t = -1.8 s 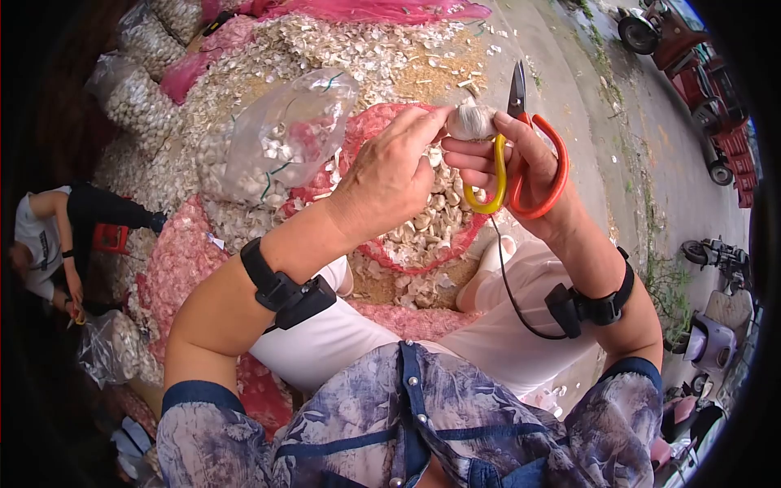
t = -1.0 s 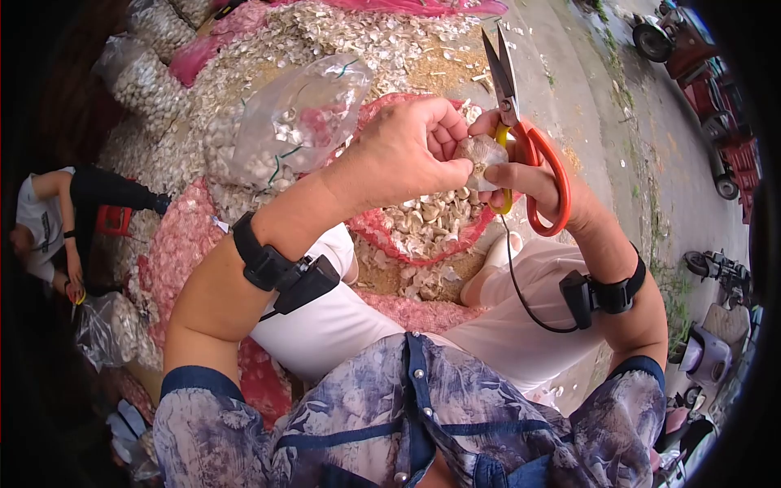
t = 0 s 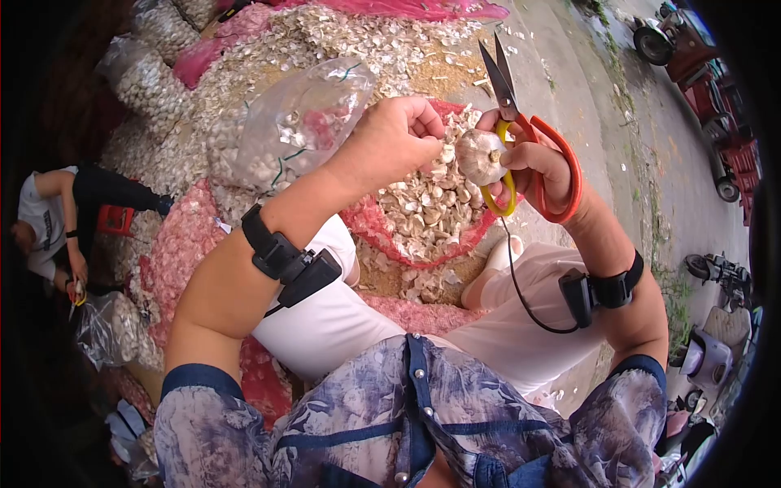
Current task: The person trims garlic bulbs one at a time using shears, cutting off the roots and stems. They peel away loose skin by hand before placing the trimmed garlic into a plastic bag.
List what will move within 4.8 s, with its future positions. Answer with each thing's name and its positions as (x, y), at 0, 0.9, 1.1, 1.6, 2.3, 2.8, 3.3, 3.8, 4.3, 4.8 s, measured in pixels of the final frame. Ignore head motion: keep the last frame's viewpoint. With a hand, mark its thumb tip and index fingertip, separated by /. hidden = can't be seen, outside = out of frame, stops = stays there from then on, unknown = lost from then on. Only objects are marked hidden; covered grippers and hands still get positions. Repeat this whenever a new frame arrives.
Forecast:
shears with red and yellow handles: (516, 131) (498, 139) (505, 138) (509, 130) (520, 135) (507, 136) (511, 146) (550, 142) (590, 158) (578, 139)
white garlic bulb: (480, 156) (467, 169) (469, 167) (467, 157) (474, 164) (467, 166) (465, 162) hidden hidden hidden
left hand: (443, 143)/(441, 138) (452, 156)/(454, 149) (449, 149)/(454, 143) (469, 150)/(463, 143) (432, 128)/(440, 130) (452, 146)/(453, 145) (456, 161)/(457, 141) (413, 149)/(410, 151) (418, 217)/(428, 208) (417, 179)/(429, 183)
right hand: (507, 158)/(480, 131) (483, 172)/(471, 130) (483, 170)/(473, 121) (485, 164)/(481, 116) (499, 166)/(480, 112) (484, 174)/(484, 110) (483, 156)/(483, 130) (536, 138)/(518, 120) (582, 146)/(561, 131) (570, 134)/(552, 122)

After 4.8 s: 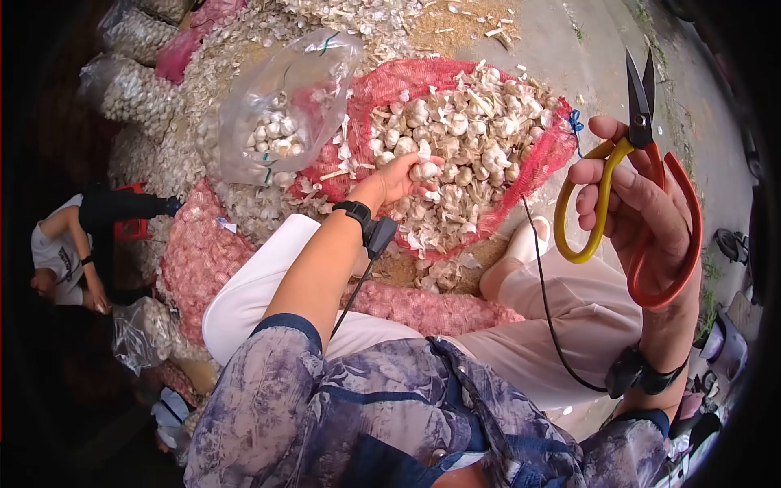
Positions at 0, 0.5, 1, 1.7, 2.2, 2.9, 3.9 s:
shears with red and yellow handles: (637, 168) (640, 174) (621, 162) (608, 170) (553, 174) (544, 166) (506, 216)
small white garlic bulb: (425, 170) (358, 126) hidden hidden hidden hidden hidden
garlic bulb with papery skin: hidden hidden hidden (410, 191) (423, 175) (435, 202) (386, 166)
left hand: (423, 161)/(438, 163) (342, 108)/(375, 106) (419, 167)/(424, 155) (435, 182)/(425, 179) (425, 115)/(470, 167) (464, 232)/(453, 177) (398, 177)/(405, 135)
right hand: (627, 166)/(597, 125) (626, 166)/(598, 125) (604, 158)/(580, 122) (572, 179)/(562, 139) (502, 211)/(508, 159) (498, 199)/(506, 160) (464, 248)/(481, 179)

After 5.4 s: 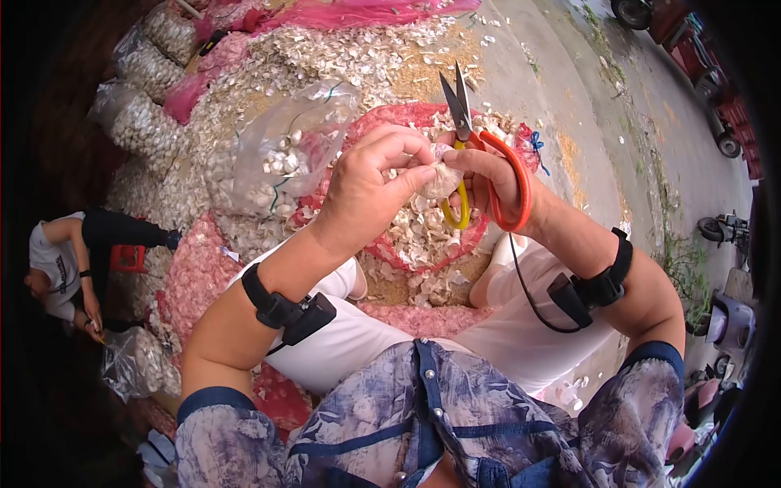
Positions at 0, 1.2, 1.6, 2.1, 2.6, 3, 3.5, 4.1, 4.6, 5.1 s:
garlic bulb with papery skin: (438, 174) (425, 174) (434, 183) (437, 182) (436, 156) (435, 179) (432, 180) (432, 178) (430, 180) (439, 164)
left hand: (432, 174)/(429, 160) (409, 131)/(405, 148) (433, 148)/(427, 171) (415, 137)/(421, 150) (424, 170)/(413, 141) (415, 177)/(412, 158) (404, 166)/(409, 158) (408, 168)/(412, 155) (405, 174)/(410, 159) (417, 171)/(412, 159)
right hand: (452, 155)/(439, 149) (449, 157)/(437, 146) (447, 147)/(432, 169) (448, 135)/(426, 168) (456, 140)/(450, 139) (449, 153)/(437, 159) (453, 156)/(431, 156) (448, 158)/(436, 150) (448, 158)/(436, 154) (451, 154)/(448, 139)

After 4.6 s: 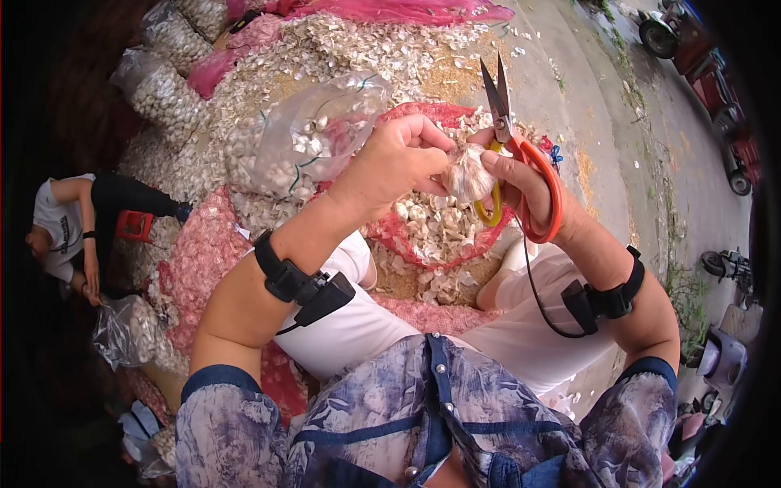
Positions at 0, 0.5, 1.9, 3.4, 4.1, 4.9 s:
shears with red and yellow handles: (509, 149) (522, 140) (511, 152) (514, 142) (509, 146) (517, 144)
garlic bulb with papery skin: (469, 172) (480, 157) (414, 107) (424, 127) (471, 162) (478, 157)
left hand: (446, 163)/(452, 149) (459, 161)/(455, 150) (432, 127)/(417, 83) (452, 142)/(400, 103) (461, 145)/(463, 127) (436, 120)/(434, 114)
right hand: (489, 153)/(476, 149) (493, 149)/(489, 136) (492, 172)/(500, 132) (494, 141)/(483, 145) (490, 139)/(479, 146) (496, 139)/(481, 147)

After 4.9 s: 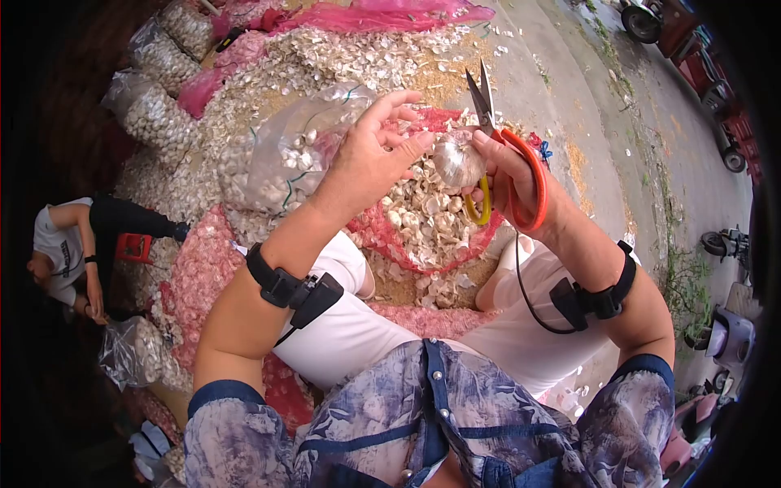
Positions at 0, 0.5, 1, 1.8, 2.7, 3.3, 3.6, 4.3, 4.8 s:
shears with red and yellow handles: (495, 144) (477, 155) (484, 152) (486, 156) (492, 143) (485, 150) (481, 153) (488, 145) (467, 24)
garlic bulb with papery skin: (458, 161) (450, 182) (452, 180) (452, 185) (440, 156) (442, 170) (443, 171) (446, 169) (420, 69)
left hand: (414, 128)/(412, 122) (430, 169)/(436, 159) (418, 145)/(418, 144) (425, 172)/(432, 172) (451, 152)/(449, 131) (427, 127)/(432, 149) (414, 124)/(424, 144) (449, 155)/(430, 158) (375, 45)/(397, 61)
right hand: (473, 142)/(460, 151) (455, 171)/(448, 157) (463, 173)/(448, 156) (466, 193)/(450, 158) (468, 163)/(458, 140) (465, 160)/(455, 143) (458, 150)/(446, 146) (454, 179)/(455, 144) (432, 88)/(413, 33)

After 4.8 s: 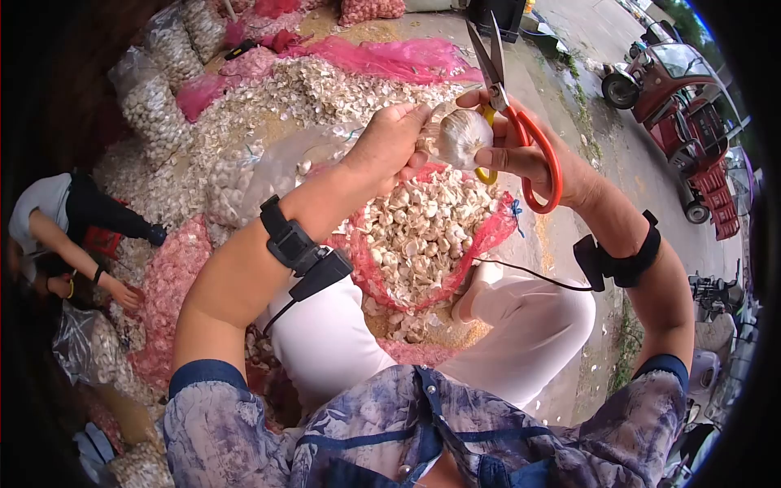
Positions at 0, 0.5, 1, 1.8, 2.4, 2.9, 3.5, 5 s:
shears with red and yellow handles: (508, 115) (442, 136) (435, 175) (437, 182) (434, 179) (435, 179) (434, 182) (431, 197)
garlic bulb with papery skin: (463, 137) (416, 138) (417, 180) (424, 178) (423, 176) (419, 184) (416, 190) (387, 178)
left hand: (429, 107)/(440, 124) (421, 139)/(409, 134) (409, 166)/(403, 173) (418, 178)/(421, 166) (418, 173)/(420, 172) (412, 172)/(411, 177) (411, 175)/(419, 182) (381, 174)/(394, 172)
right hand: (479, 155)/(465, 109) (424, 155)/(424, 134) (417, 191)/(415, 169) (437, 167)/(419, 185) (437, 167)/(413, 176) (425, 178)/(417, 189) (426, 182)/(416, 182) (418, 204)/(423, 191)

